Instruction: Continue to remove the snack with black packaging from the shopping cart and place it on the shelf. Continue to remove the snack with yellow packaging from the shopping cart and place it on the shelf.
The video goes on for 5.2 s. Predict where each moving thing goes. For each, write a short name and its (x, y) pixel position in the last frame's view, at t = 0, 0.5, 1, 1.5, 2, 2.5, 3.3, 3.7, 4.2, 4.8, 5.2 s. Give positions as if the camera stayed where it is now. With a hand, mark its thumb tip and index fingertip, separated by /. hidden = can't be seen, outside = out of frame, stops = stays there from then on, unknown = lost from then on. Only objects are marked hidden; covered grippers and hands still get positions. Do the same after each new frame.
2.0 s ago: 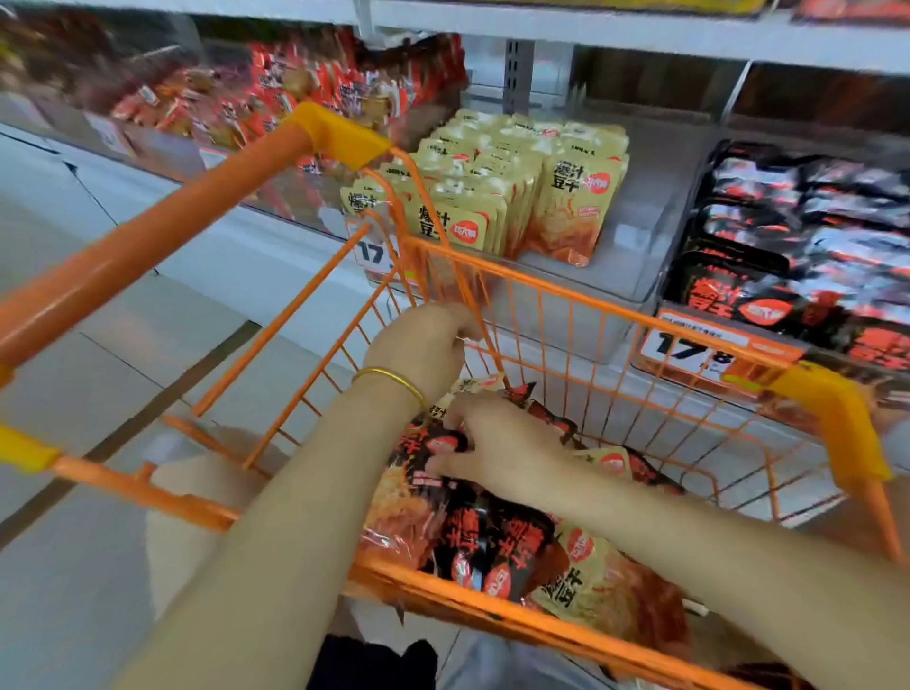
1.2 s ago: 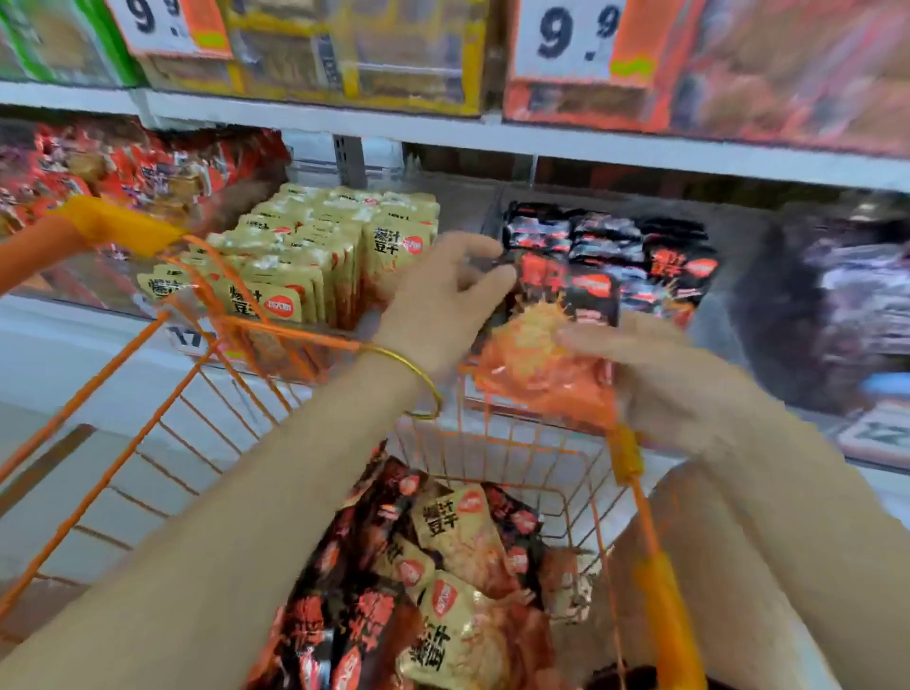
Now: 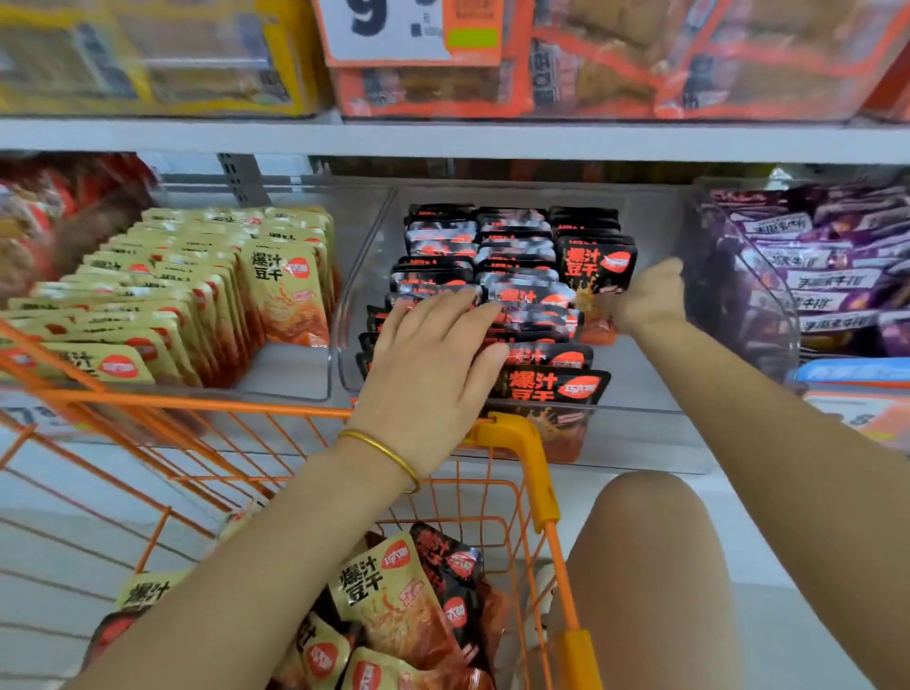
black snack packet: (593, 285) (585, 264) (585, 264) (585, 264) (585, 264) hidden hidden hidden hidden hidden hidden
black snack packet: outside outside outside outside (500, 344) (610, 287) (598, 294) (570, 273) stops
yellow snack packet: hidden hidden hidden hidden hidden hidden hidden outside (150, 676) (240, 274) (295, 294)
left hand: (501, 341)/(498, 303) (149, 522)/(178, 473) (121, 561)/(170, 518) (177, 529)/(178, 563) (421, 295)/(422, 276) (489, 351)/(478, 314) (395, 354)/(415, 318) (158, 519)/(196, 505) (163, 542)/(181, 534) (151, 355)/(168, 330) (193, 399)/(216, 394)
right hand: (601, 295)/(658, 273) (149, 599)/(173, 579) (126, 672)/(170, 612) (141, 619)/(166, 600) (497, 300)/(501, 337) (629, 291)/(637, 283) (622, 267)/(646, 243) (198, 572)/(223, 557) (165, 606)/(193, 580) (229, 265)/(237, 249) (305, 296)/(324, 291)

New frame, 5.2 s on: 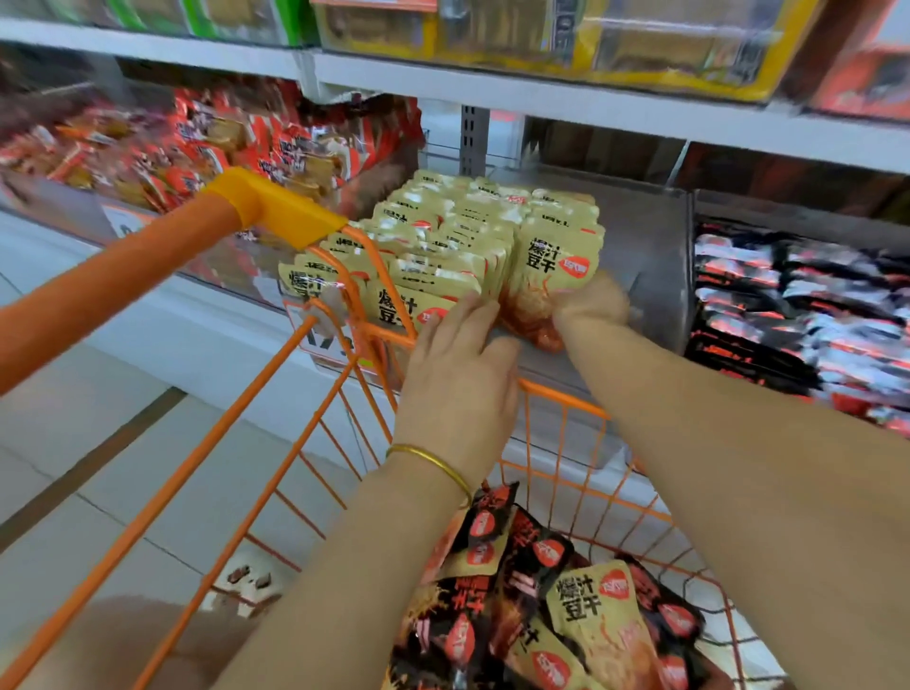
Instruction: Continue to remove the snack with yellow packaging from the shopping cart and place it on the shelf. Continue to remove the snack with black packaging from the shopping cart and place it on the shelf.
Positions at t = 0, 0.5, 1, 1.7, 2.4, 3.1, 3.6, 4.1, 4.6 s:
yellow snack packet: (435, 546) (435, 546) (435, 546) (439, 566) (538, 352) (550, 282) (550, 295) (545, 286) (541, 292)
left hand: (504, 371)/(502, 368) (501, 367)/(500, 366) (444, 381)/(452, 378) (460, 458)/(435, 459) (466, 249)/(463, 247) (498, 351)/(489, 325) (497, 350)/(488, 324) (497, 351)/(488, 321) (447, 368)/(477, 361)
right hand: (564, 286)/(576, 285) (553, 291)/(601, 284) (508, 393)/(504, 380) (484, 528)/(473, 528) (543, 334)/(533, 333) (556, 295)/(568, 268) (551, 307)/(568, 300) (553, 300)/(609, 294) (491, 478)/(459, 463)

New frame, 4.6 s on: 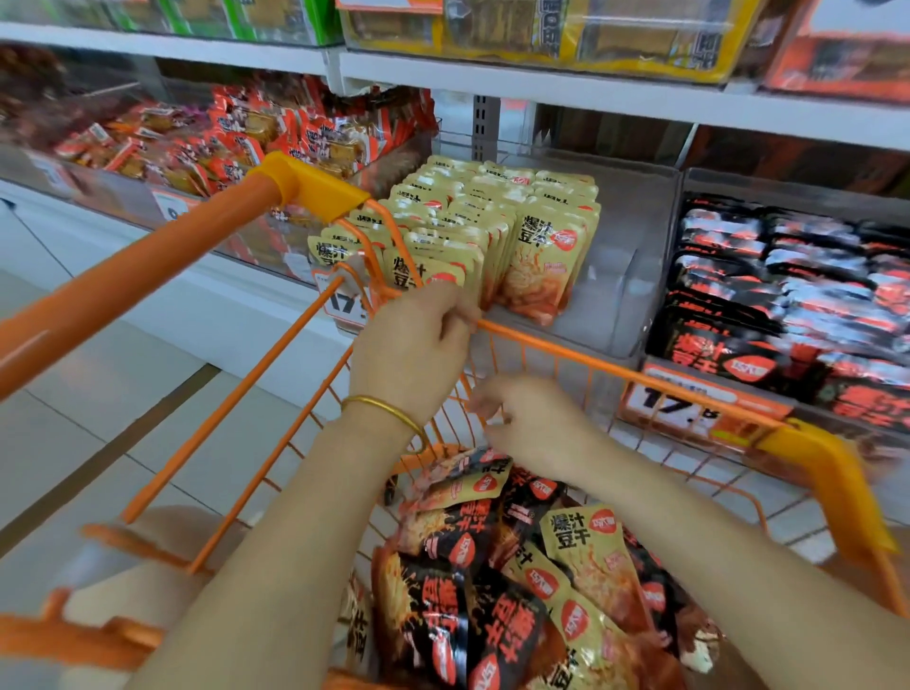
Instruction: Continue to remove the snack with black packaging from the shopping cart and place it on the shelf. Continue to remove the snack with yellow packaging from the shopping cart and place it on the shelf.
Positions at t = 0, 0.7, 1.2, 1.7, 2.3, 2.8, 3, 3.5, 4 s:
black snack packet: (462, 465) (602, 453) (712, 407) outside outside (895, 334) outside stops
yellow snack packet: (594, 562) (594, 562) (594, 562) (594, 562) (594, 562) (594, 562) (594, 562) (594, 562) (630, 556)
left hand: (450, 315)/(476, 313) (560, 404)/(573, 391) (717, 370)/(725, 410) (796, 346)/(846, 377) outside outside (886, 373)/(892, 351) (566, 454)/(576, 453) (590, 468)/(595, 453)
right hand: (491, 421)/(464, 408) (632, 419)/(621, 422) (706, 448)/(697, 334) outside outside (907, 335)/outside outside (622, 506)/(635, 515) (628, 515)/(644, 506)

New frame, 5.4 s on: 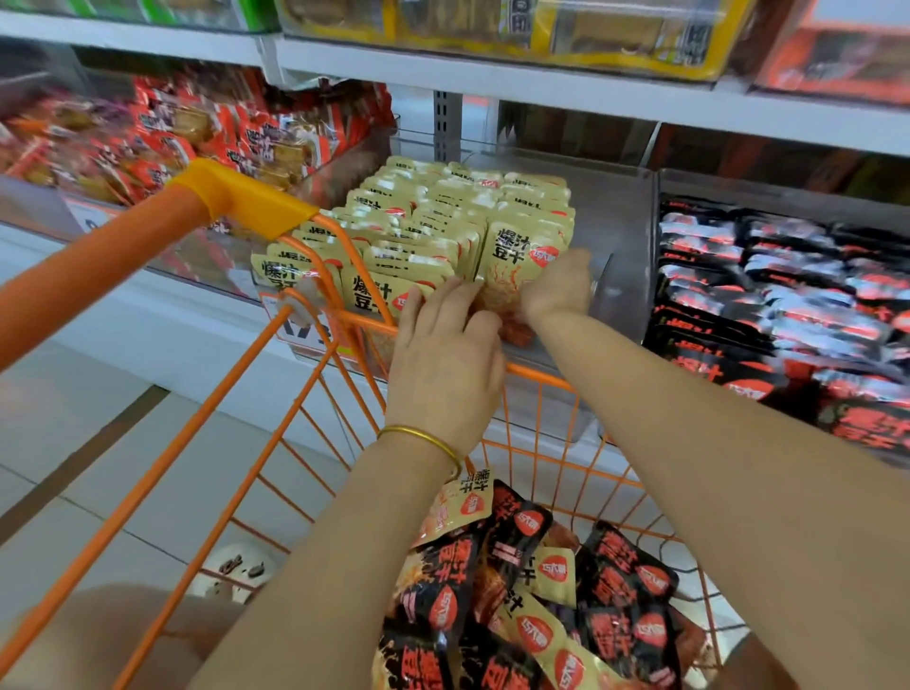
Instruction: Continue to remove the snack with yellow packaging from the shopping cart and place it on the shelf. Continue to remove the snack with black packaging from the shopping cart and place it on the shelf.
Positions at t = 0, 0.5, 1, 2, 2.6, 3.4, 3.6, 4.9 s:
yellow snack packet: (455, 509) (455, 509) (439, 519) (507, 300) (513, 282) stops
black snack packet: (509, 543) (509, 543) (509, 543) (509, 543) (509, 543) (497, 560) (501, 548) (885, 373)
left hand: (487, 337)/(486, 337) (472, 317)/(468, 316) (446, 329)/(458, 325) (441, 236)/(439, 245) (479, 334)/(468, 319) (503, 356)/(510, 340) (538, 377)/(547, 365) outside/(897, 363)
right hand: (540, 277)/(571, 258) (540, 291)/(538, 244) (491, 480)/(462, 480) (515, 287)/(508, 282) (518, 288)/(540, 269) (495, 505)/(532, 504) (512, 531)/(522, 507) (873, 368)/(901, 350)

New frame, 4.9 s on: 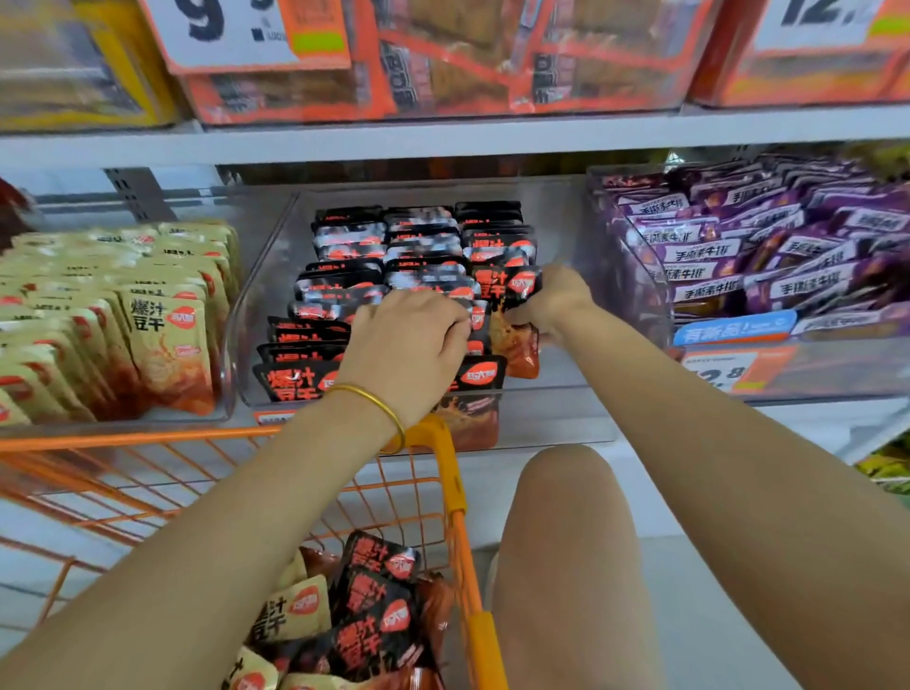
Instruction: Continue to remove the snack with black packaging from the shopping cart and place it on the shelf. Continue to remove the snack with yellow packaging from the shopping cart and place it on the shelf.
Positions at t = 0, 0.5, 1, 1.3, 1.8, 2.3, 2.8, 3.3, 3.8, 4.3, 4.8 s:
black snack packet: (509, 316) (502, 287) (503, 276) stops
yellow snack packet: (294, 612) (294, 612) (294, 612) (294, 612) (274, 619) (137, 608) (103, 327) (162, 343) (24, 368) outside outside
yellow snack packet: hidden hidden (280, 577) (280, 577) (280, 577) (280, 577) (280, 577) (280, 577) (280, 577) (280, 590) (215, 571)
left hand: (461, 310)/(467, 313) (462, 312)/(466, 318) (414, 317)/(429, 308) (239, 436)/(266, 435) (177, 531)/(200, 526) (172, 545)/(174, 525) (8, 405)/(42, 383) (67, 426)/(119, 419) (60, 420)/(95, 409) (171, 511)/(180, 513) (153, 465)/(157, 487)
right hand: (504, 314)/(524, 292) (506, 286)/(528, 259) (516, 310)/(556, 275) (339, 331)/(345, 313) (307, 589)/(322, 599) (151, 520)/(172, 517) (130, 307)/(139, 289) (208, 343)/(231, 314) (127, 340)/(118, 308) (294, 569)/(297, 535) (224, 550)/(225, 529)

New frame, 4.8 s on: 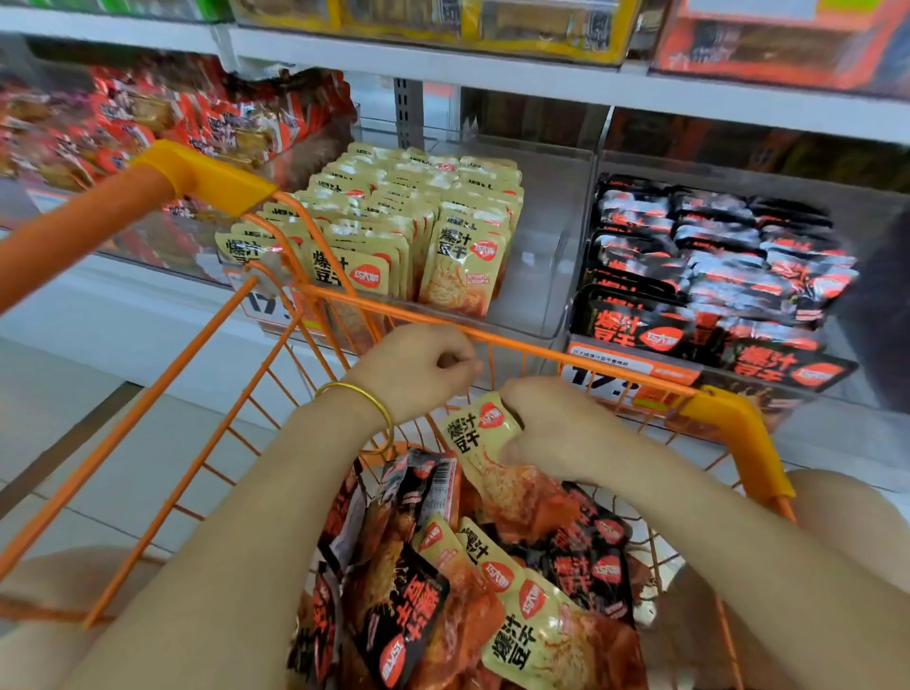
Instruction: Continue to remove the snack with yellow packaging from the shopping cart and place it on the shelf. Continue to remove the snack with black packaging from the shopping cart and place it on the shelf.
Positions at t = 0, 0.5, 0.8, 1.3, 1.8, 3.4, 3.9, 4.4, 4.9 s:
yellow snack packet: (500, 462) (482, 206) (458, 264) stops
black snack packet: (437, 494) (437, 494) (437, 494) (437, 494) (434, 493) (711, 371) (883, 304) (802, 315) (863, 311)
left hand: (480, 358)/(472, 377) (407, 291)/(411, 275) (426, 309)/(429, 309) (429, 307)/(430, 303) (458, 343)/(467, 349) (686, 340)/(682, 320) (810, 349)/(793, 311) (810, 360)/(788, 314) (701, 356)/(687, 349)
right hand: (502, 448)/(516, 431) (493, 200)/(508, 175) (472, 270)/(489, 238) (480, 259)/(500, 220) (449, 463)/(466, 470) (733, 360)/(740, 343) (896, 283)/outside (803, 307)/(828, 298) (850, 275)/(894, 250)

